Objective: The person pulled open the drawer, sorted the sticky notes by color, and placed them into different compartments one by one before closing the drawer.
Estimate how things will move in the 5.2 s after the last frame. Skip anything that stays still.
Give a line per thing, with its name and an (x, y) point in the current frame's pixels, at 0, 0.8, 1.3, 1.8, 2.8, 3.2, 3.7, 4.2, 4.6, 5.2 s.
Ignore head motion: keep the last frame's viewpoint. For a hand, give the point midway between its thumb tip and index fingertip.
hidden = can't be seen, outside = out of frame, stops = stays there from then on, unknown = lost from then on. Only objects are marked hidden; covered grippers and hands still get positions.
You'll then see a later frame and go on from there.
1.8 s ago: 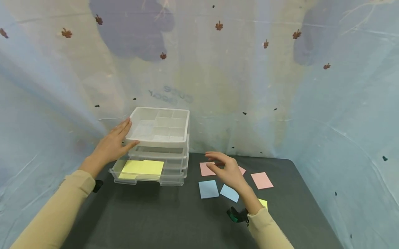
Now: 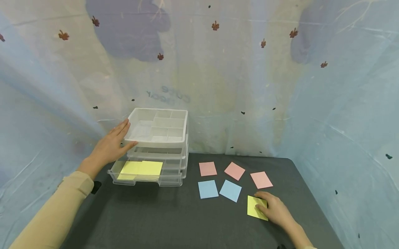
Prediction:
yellow sticky note: (257, 208) (256, 208) (256, 207) (257, 208) (252, 196) (245, 185) (231, 174) (215, 163) (201, 157) (180, 154)
right hand: (253, 202) (251, 206) (252, 202) (254, 199) (251, 188) (245, 178) (233, 167) (219, 157) (205, 151) (183, 146)

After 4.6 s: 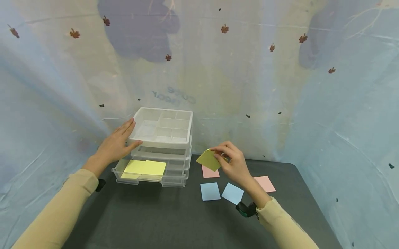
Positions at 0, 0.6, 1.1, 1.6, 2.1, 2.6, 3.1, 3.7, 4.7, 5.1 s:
yellow sticky note: (209, 160) (190, 155) (175, 156) (167, 163) (169, 170) (171, 170) stops
right hand: (210, 153) (189, 148) (172, 149) (161, 156) (160, 160) (163, 161) (165, 162) (164, 165) (163, 161) (160, 159)

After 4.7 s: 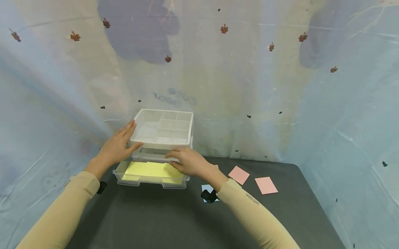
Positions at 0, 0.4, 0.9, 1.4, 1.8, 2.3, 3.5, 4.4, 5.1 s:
clear plastic drawer with yellow notes: (152, 174) (152, 174) (152, 174) (152, 174) (152, 174) (152, 174) (151, 174) (153, 171) (153, 166)
right hand: (164, 162) (160, 160) (149, 172) (138, 195) (138, 197) (139, 188) (144, 184) (144, 180) (144, 173)

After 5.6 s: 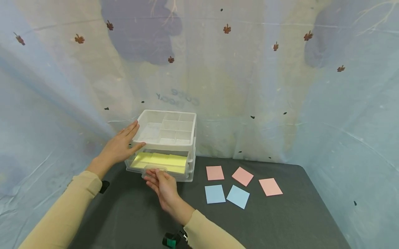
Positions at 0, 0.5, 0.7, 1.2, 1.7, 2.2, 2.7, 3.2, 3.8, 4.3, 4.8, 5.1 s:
clear plastic drawer with yellow notes: (158, 163) (160, 160) (161, 158) (163, 155) stops
clear plastic drawer with dividers: hidden hidden (165, 165) (165, 165) (165, 165) (165, 165) (165, 165) (165, 164) (165, 164) (164, 166) (162, 172) (160, 176)
right hand: (149, 170) (152, 165) (153, 163) (155, 158) (156, 156) (156, 158) (159, 168) (162, 167) (162, 167) (160, 171) (159, 178) (157, 183)

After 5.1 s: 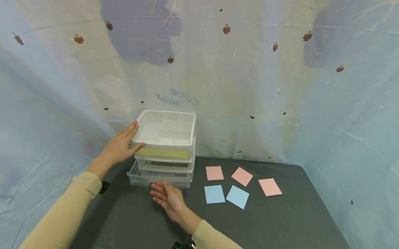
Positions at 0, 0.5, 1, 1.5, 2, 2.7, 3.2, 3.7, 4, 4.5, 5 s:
clear plastic drawer with dividers: (160, 176) (157, 180) (156, 183) stops
right hand: (156, 183) (153, 191) (151, 195) (147, 198) (147, 192) (186, 179) (211, 176) (214, 183) (213, 187) (213, 191) (212, 192)

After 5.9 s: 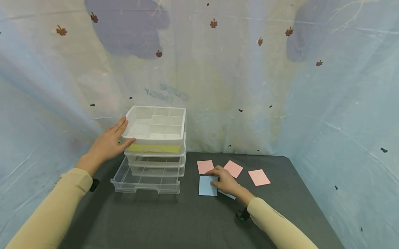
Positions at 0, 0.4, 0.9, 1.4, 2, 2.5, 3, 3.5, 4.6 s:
blue sticky note: (208, 185) (210, 184) (209, 182) (202, 172) (182, 165) (163, 162) (146, 168) (135, 174) (137, 176)
right hand: (206, 179) (208, 178) (209, 176) (203, 168) (185, 160) (166, 157) (147, 163) (135, 169) (139, 172)

